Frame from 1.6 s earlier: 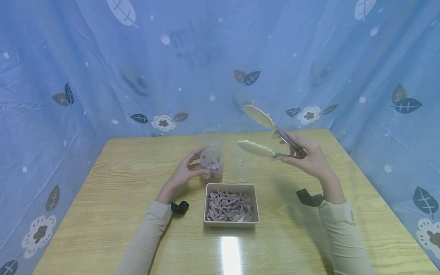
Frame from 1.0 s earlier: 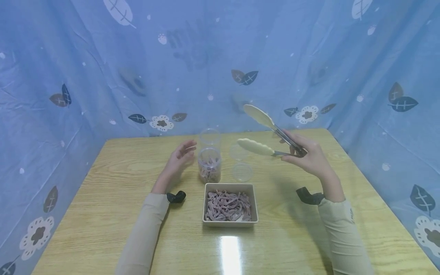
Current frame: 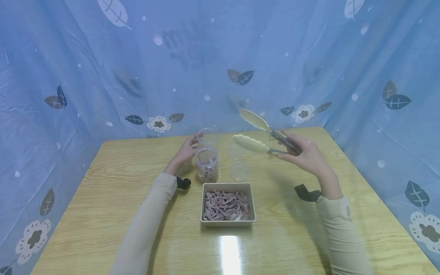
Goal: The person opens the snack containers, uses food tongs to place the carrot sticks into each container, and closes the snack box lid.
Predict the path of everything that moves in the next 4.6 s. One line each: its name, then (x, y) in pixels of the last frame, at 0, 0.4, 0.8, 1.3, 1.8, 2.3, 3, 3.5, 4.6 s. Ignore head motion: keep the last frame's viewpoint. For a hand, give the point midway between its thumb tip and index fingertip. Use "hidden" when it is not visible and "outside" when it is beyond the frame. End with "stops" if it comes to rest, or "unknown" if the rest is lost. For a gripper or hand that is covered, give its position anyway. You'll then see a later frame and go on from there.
metal food tongs with cream tips: (270, 141) (267, 142) (261, 153) (261, 169) (259, 183) (253, 188) (247, 190) (243, 191) (241, 192)
clear plastic jar: (208, 141) (199, 146) (185, 151) (176, 161) (176, 170) (179, 184) (184, 195) stops
left hand: (204, 140) (195, 139) (185, 142) (176, 152) (177, 163) (181, 181) (188, 193) (188, 193) (190, 196)
right hand: (281, 143) (278, 146) (271, 157) (274, 172) (272, 181) (263, 186) (253, 189) stops

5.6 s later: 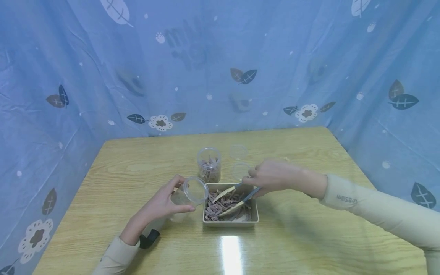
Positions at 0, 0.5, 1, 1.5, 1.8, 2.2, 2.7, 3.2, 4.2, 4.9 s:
metal food tongs with cream tips: (242, 193) (244, 192) (246, 192) (251, 191) (255, 190) (258, 187) (257, 185) (252, 183) (241, 182) (254, 177)
clear plastic jar: (188, 196) (187, 196) (184, 196) (185, 199) (185, 199) (185, 199) (193, 199) (199, 198) (199, 193) (190, 192)
bunch of purple snack sticks: hidden (219, 205) (218, 204) (219, 201) (221, 200) (222, 198) (220, 195) (216, 192) (196, 197) (184, 200)
left hand: (192, 197) (191, 197) (188, 196) (190, 200) (192, 201) (193, 201) (203, 200) (209, 200) (211, 192) (193, 191)
right hand: (255, 192) (257, 191) (263, 191) (269, 190) (273, 190) (278, 188) (276, 186) (269, 184) (258, 184) (269, 174)

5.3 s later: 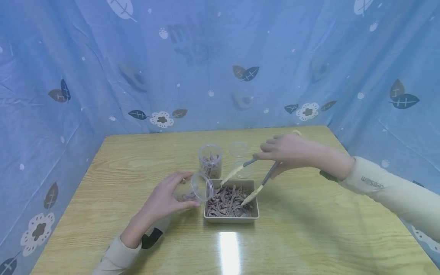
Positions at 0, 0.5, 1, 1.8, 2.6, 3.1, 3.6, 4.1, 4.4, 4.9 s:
metal food tongs with cream tips: (254, 174) (245, 168) (242, 174) (246, 179) (248, 186) (247, 190) (248, 189) (255, 182) (259, 180) (253, 177)
bunch of purple snack sticks: hidden hidden hidden hidden hidden (218, 204) (218, 201) (219, 193) (222, 189) (215, 185)
left hand: (196, 190) (196, 191) (196, 191) (196, 191) (197, 192) (197, 194) (197, 193) (193, 189) (197, 190) (207, 192)
right hand: (265, 171) (251, 165) (247, 172) (252, 178) (257, 184) (260, 188) (263, 189) (270, 181) (275, 179) (271, 175)

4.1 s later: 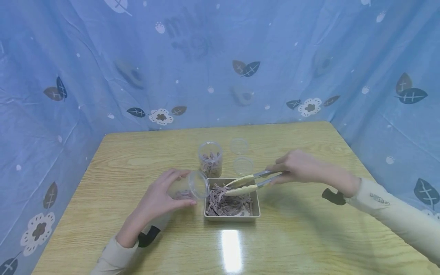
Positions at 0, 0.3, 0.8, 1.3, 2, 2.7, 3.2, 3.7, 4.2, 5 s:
metal food tongs with cream tips: (256, 181) (260, 179) (254, 176) (244, 175) (244, 171) (251, 190) (244, 193) stops
clear plastic jar: (188, 188) (189, 189) (200, 189) (200, 188) (196, 185) (191, 186) (192, 188) (192, 189) stops
bunch of purple snack sticks: (184, 195) (185, 196) (195, 196) (196, 195) hidden hidden hidden hidden hidden hidden
bunch of purple snack sticks: (219, 192) (222, 189) (215, 185) (210, 184) (195, 190) hidden hidden hidden hidden hidden
left hand: (193, 189) (196, 190) (207, 191) (211, 190) (206, 186) (195, 186) (196, 189) (196, 191) stops
right hand: (271, 180) (276, 178) (272, 174) (258, 175) (259, 171) (265, 192) (255, 198) (256, 198) (256, 201) (258, 196)

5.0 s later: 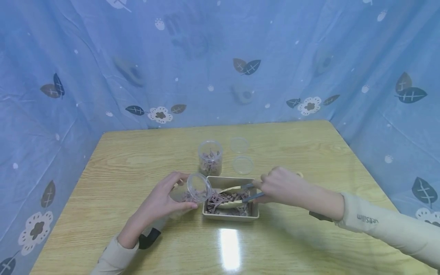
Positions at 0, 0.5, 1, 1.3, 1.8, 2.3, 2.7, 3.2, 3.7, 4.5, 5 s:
metal food tongs with cream tips: (243, 194) (247, 192) (252, 189) (255, 186) (257, 183) (253, 183) (250, 182) (246, 182) (236, 181) (247, 175) (256, 175)
clear plastic jar: (190, 191) (189, 191) (189, 190) (189, 191) (194, 190) (200, 188) (200, 188) (202, 188) (205, 188) (198, 185) (197, 182)
bunch of purple snack sticks: (219, 199) (220, 196) (222, 192) (224, 189) (223, 186) (219, 186) (217, 186) (213, 187) (204, 186) (194, 189) hidden
left hand: (195, 192) (193, 191) (193, 192) (194, 192) (200, 191) (207, 190) (208, 190) (210, 192) (214, 191) (206, 186) (201, 183)
right hand: (258, 195) (262, 193) (267, 189) (269, 188) (272, 185) (269, 184) (265, 183) (260, 183) (249, 182) (261, 176) (271, 177)

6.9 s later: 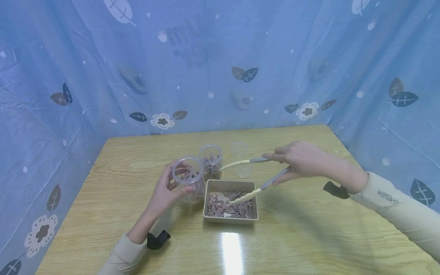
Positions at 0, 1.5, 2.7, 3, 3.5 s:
metal food tongs with cream tips: (256, 175) (252, 192) (236, 171) (236, 173) (235, 179)
clear plastic jar: (189, 179) (195, 187) (196, 188) (194, 187) hidden
left hand: (188, 175) (195, 185) stops
right hand: (271, 173) (264, 195) (238, 173) stops

